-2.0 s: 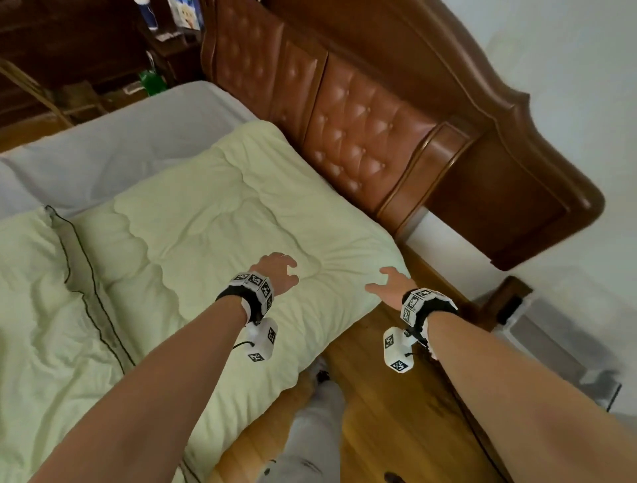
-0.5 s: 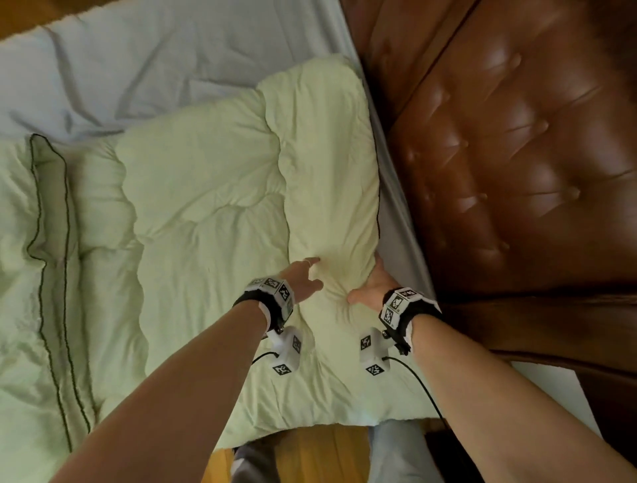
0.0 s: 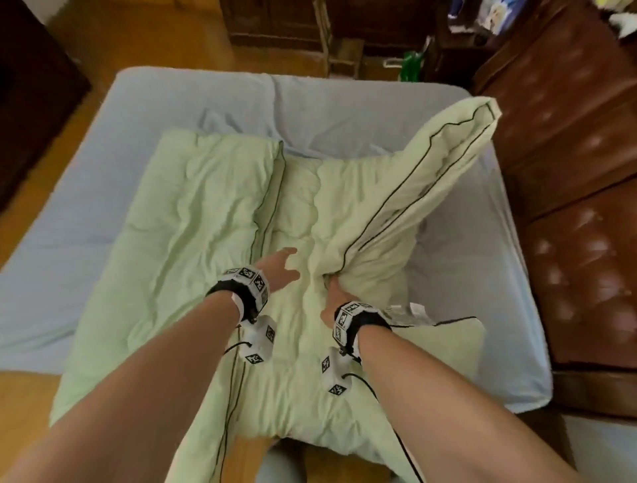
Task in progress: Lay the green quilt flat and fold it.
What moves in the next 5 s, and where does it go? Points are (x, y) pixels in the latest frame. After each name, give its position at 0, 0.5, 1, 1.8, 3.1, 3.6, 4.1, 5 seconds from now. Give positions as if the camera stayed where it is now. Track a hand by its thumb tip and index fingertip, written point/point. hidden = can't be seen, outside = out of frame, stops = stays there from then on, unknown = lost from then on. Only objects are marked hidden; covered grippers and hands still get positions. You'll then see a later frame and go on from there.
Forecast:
light green quilt: (279, 284) (239, 300) (273, 291) (243, 340) (290, 280) (188, 315) (40, 315) (73, 269)
left hand: (297, 273)/(293, 248) (235, 309)/(236, 294) (357, 374)/(364, 345) (274, 460)/(285, 457) (337, 314)/(316, 305) (179, 320)/(185, 313) outside outside
right hand: (323, 311)/(332, 277) (299, 323)/(321, 306) (415, 374)/(422, 363) outside (367, 315)/(373, 321) (183, 316)/(191, 310) outside (20, 325)/(41, 285)

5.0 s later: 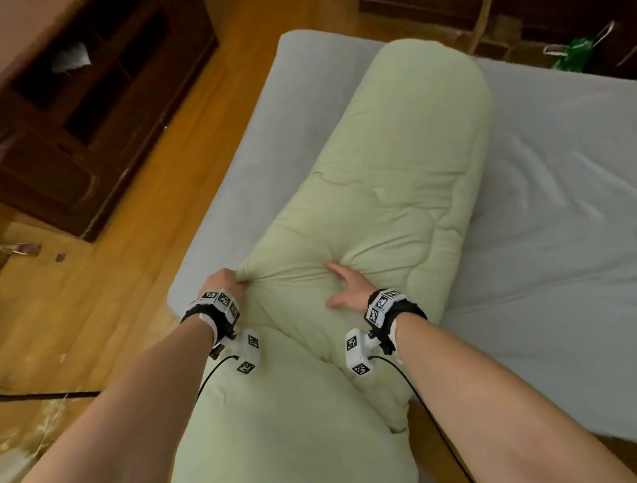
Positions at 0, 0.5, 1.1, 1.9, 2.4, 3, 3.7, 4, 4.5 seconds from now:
light green quilt: (353, 254) (331, 249) (348, 268) (351, 252) (360, 272) stops
left hand: (237, 285)/(235, 290) (264, 319)/(278, 286) (273, 389)/(324, 388) (246, 439)/(301, 396) (255, 349)/(273, 309) (334, 265)/(344, 234) (333, 397)/(323, 354) (337, 392)/(319, 337) (406, 237)/(363, 204)
right hand: (328, 308)/(327, 266) (299, 303)/(293, 272) (371, 461)/(361, 474) outside (295, 459)/(336, 437) (382, 340)/(413, 314) (416, 421)/(425, 368) (423, 398)/(441, 327) (416, 180)/(441, 127)

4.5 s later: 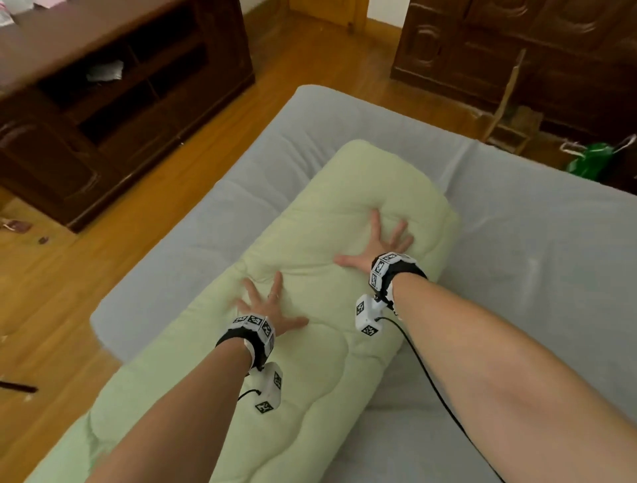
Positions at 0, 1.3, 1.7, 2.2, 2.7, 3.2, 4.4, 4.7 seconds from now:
light green quilt: (284, 324) (284, 324) (284, 324) (284, 324) (263, 363) (258, 395) (386, 477) (371, 442)
left hand: (309, 320)/(278, 272) (198, 374)/(176, 348) outside outside (126, 448)/(108, 396) outside/(225, 468) outside outside
right hand: (332, 262)/(374, 213) (243, 320)/(250, 274) (156, 473)/(179, 398) (157, 464)/(191, 415) (158, 449)/(216, 403) (191, 475)/(261, 475) outside outside

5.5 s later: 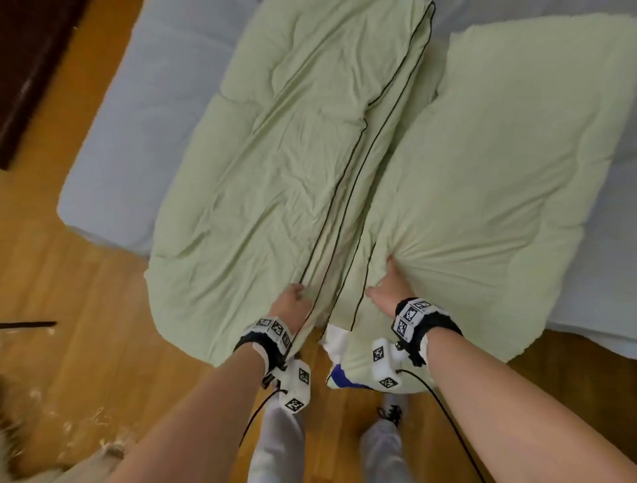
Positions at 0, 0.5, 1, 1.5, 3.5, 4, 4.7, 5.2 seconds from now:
light green quilt: (373, 199) (305, 206) (305, 206) (283, 233) (357, 93) (387, 104) (333, 141) (337, 152)
left hand: (307, 299)/(301, 286) (140, 289)/(131, 275) (149, 251)/(154, 228) (164, 270)/(163, 247) outside/(237, 28) outside (247, 95)/(250, 59) (183, 158)/(197, 165)
right hand: (366, 289)/(386, 258) (260, 300)/(286, 278) (234, 333)/(266, 332) (187, 328)/(212, 345) outside outside (305, 92)/(306, 170) (241, 184)/(238, 188)

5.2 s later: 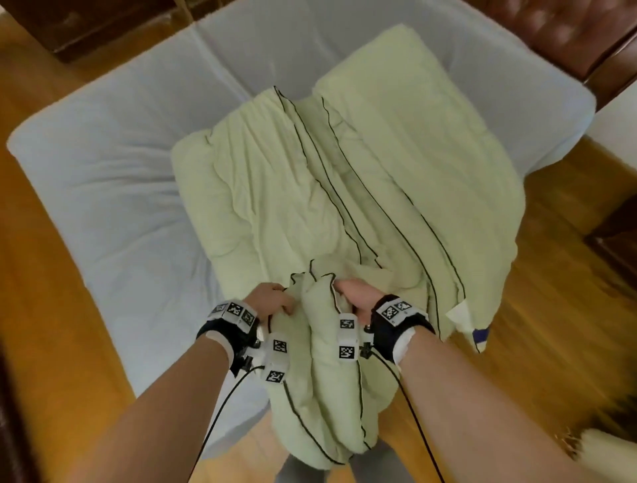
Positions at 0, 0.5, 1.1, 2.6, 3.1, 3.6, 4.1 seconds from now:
light green quilt: (353, 219) (270, 318) (211, 378) (270, 271) (268, 275) (292, 254) (283, 254)
left hand: (294, 310)/(294, 307) outside outside (272, 280)/(269, 275) (296, 294)/(281, 291) (375, 181)/(372, 167) (327, 241)/(316, 249)
right hand: (329, 289)/(325, 294) outside/(97, 482) outside/(183, 466) (299, 282)/(296, 273) (307, 263)/(314, 252) (373, 225)/(372, 219) (340, 241)/(334, 242)

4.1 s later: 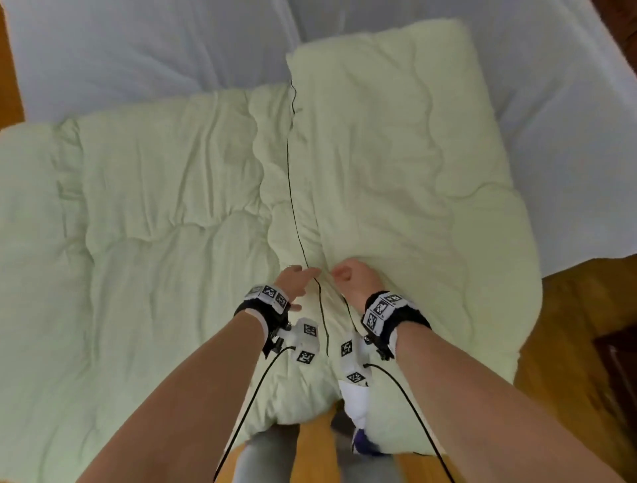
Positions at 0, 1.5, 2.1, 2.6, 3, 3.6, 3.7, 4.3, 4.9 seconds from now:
light green quilt: (274, 244) (287, 231) (287, 231) (73, 314) (146, 362) (406, 338) (449, 323) (473, 262) (473, 262)
left hand: (323, 272)/(307, 270) (205, 461)/(203, 449) outside outside outside/(66, 417) (402, 223)/(343, 232) (536, 183)/(459, 184) (547, 273)/(511, 252) (552, 326)/(493, 297)
right hand: (338, 277)/(330, 275) (299, 477)/(296, 423) (32, 412)/(68, 359) outside/(45, 366) outside/(88, 396) (495, 388)/(487, 363) (568, 365)/(558, 346) (601, 293)/(593, 271) (560, 245)/(546, 247)

